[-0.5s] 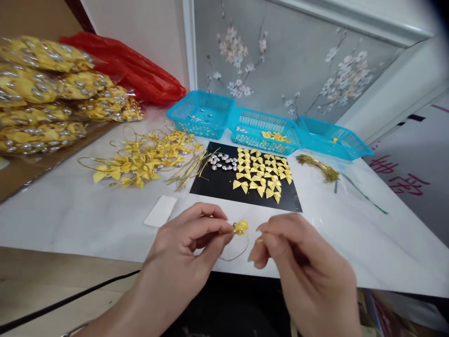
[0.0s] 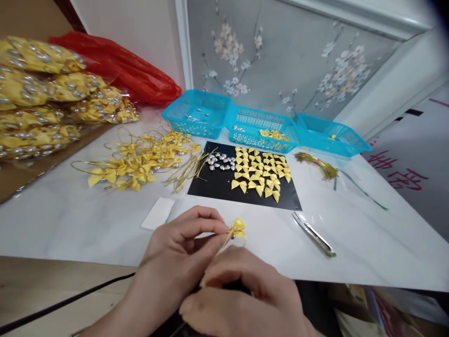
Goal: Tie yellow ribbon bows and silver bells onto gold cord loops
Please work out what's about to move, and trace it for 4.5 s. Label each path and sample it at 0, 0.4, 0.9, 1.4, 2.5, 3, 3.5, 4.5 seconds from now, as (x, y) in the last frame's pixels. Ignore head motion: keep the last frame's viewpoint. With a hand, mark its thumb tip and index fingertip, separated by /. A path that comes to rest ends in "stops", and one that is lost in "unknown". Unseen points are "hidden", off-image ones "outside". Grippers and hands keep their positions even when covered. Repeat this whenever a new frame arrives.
yellow ribbon bow with silver bell and gold cord loop: (236, 229) (235, 232) (235, 230) (233, 231) (232, 234) (232, 233) (229, 235) (230, 235)
left hand: (226, 236)/(232, 243) (227, 234)/(232, 236) (228, 233)/(234, 235) (225, 230)/(231, 234) (238, 237)/(230, 239) (238, 242)/(229, 232) stops
right hand: (217, 268)/(214, 292) (255, 248)/(237, 245) (252, 252)/(236, 234) (249, 255)/(233, 239) (254, 251)/(235, 237) (257, 244)/(235, 236) (258, 239)/(232, 235) (255, 239)/(229, 238)

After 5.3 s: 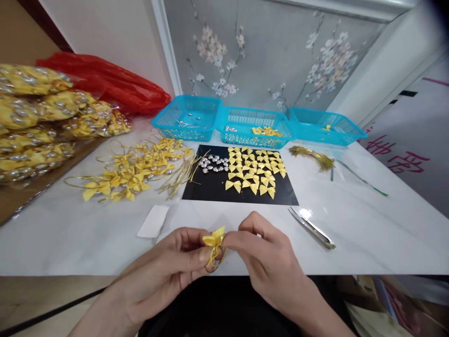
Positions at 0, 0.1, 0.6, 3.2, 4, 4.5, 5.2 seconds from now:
yellow ribbon bow with silver bell and gold cord loop: (215, 242) (215, 242) (215, 242) (216, 221) (226, 227) (222, 225) (231, 235)
left hand: (222, 255)/(221, 246) (221, 256)/(221, 247) (222, 252)/(220, 243) (206, 230)/(211, 232) (219, 230)/(221, 235) (216, 229)/(219, 231) (220, 234)/(229, 237)
right hand: (241, 239)/(215, 246) (241, 239)/(215, 245) (233, 242)/(219, 248) (248, 256)/(242, 268) (251, 219)/(236, 220) (243, 255)/(225, 263) (238, 220)/(241, 240)

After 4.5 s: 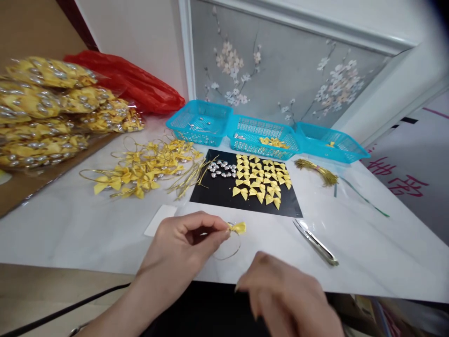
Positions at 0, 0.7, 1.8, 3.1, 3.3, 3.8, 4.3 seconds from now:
yellow ribbon bow with silver bell and gold cord loop: (236, 228) (244, 240) (244, 234) (236, 237) (238, 235) (239, 239) (235, 242)
left hand: (230, 232)/(233, 234) (233, 238)/(243, 241) (238, 235)/(242, 244) (228, 237)/(234, 248) (229, 240)/(241, 251) (235, 247)/(240, 260) (228, 254)/(240, 259)
right hand: (259, 260)/(242, 266) (252, 225)/(253, 245) (251, 224)/(249, 244) (260, 228)/(245, 227) (270, 232)/(259, 208) (212, 303)/(189, 329) (251, 249)/(232, 248)

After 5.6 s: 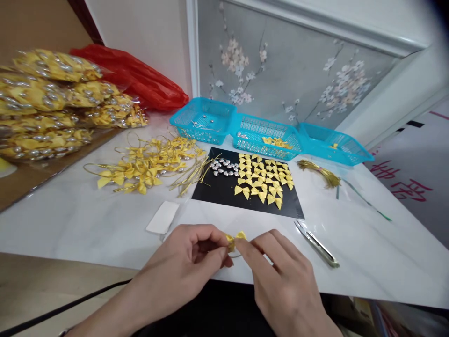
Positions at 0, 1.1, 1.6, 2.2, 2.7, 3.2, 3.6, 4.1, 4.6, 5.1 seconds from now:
left hand: (232, 250)/(237, 257) (227, 246)/(235, 258) (223, 252)/(233, 253) (227, 250)/(236, 258) (226, 248)/(235, 255) (226, 249)/(235, 258) (227, 249)/(236, 259) (222, 256)/(236, 256) (226, 256)/(238, 261) (238, 246)/(244, 261)
right hand: (253, 250)/(235, 243) (252, 241)/(231, 245) (252, 241)/(241, 248) (250, 245)/(237, 251) (256, 245)/(246, 253) (250, 243)/(244, 254) (254, 242)/(238, 249) (253, 245)/(244, 255) (250, 245)/(242, 256) (244, 251)/(229, 252)

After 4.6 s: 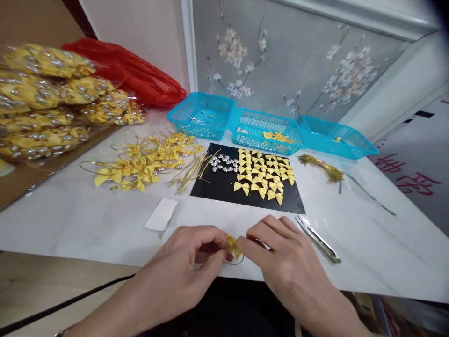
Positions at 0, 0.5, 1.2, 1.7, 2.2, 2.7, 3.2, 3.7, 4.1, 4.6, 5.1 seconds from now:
yellow ribbon bow with silver bell and gold cord loop: (232, 245) (230, 237) (232, 233) (228, 225) (233, 224) (240, 227) (244, 266) (240, 313) (230, 259) (268, 262) (254, 242)
metal thread snips: (319, 240) (319, 240) (319, 240) (319, 240) (319, 240) (319, 240) (319, 240) (319, 240) (319, 240) (325, 244) (277, 257)
left hand: (223, 253)/(235, 258) (235, 243)/(241, 258) (227, 240)/(229, 253) (230, 236)/(235, 245) (234, 222)/(218, 228) (235, 227)/(230, 234) (236, 252)/(229, 277) (241, 305)/(237, 319) (239, 258)/(232, 255) (271, 268)/(272, 256) (252, 247)/(257, 237)
right hand: (248, 242)/(240, 253) (241, 248)/(227, 250) (256, 203)/(255, 211) (235, 226)/(234, 229) (239, 219)/(235, 219) (255, 188)/(251, 198) (226, 240)/(226, 215) unknown

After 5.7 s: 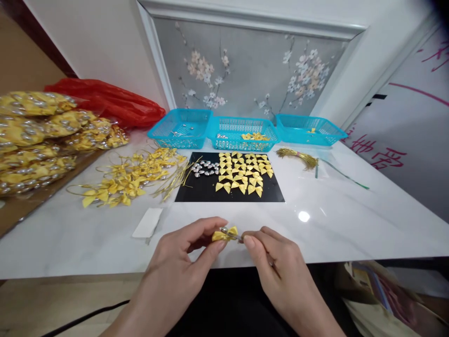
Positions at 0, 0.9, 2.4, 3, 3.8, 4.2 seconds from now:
yellow ribbon bow with silver bell and gold cord loop: (225, 234) (228, 224) (228, 228) (229, 228) (226, 231) (225, 234)
metal thread snips: (246, 241) (246, 231) (250, 233) (262, 225) (289, 219) (289, 219)
left hand: (223, 238)/(225, 225) (229, 226)/(227, 212) (232, 230)/(233, 226) (233, 231)/(228, 226) (220, 234)/(224, 229) (219, 237)/(223, 236)
right hand: (247, 236)/(235, 244) (248, 227)/(236, 234) (251, 234)/(244, 229) (265, 227)/(252, 227) (245, 236)/(241, 229) (241, 236)/(235, 247)

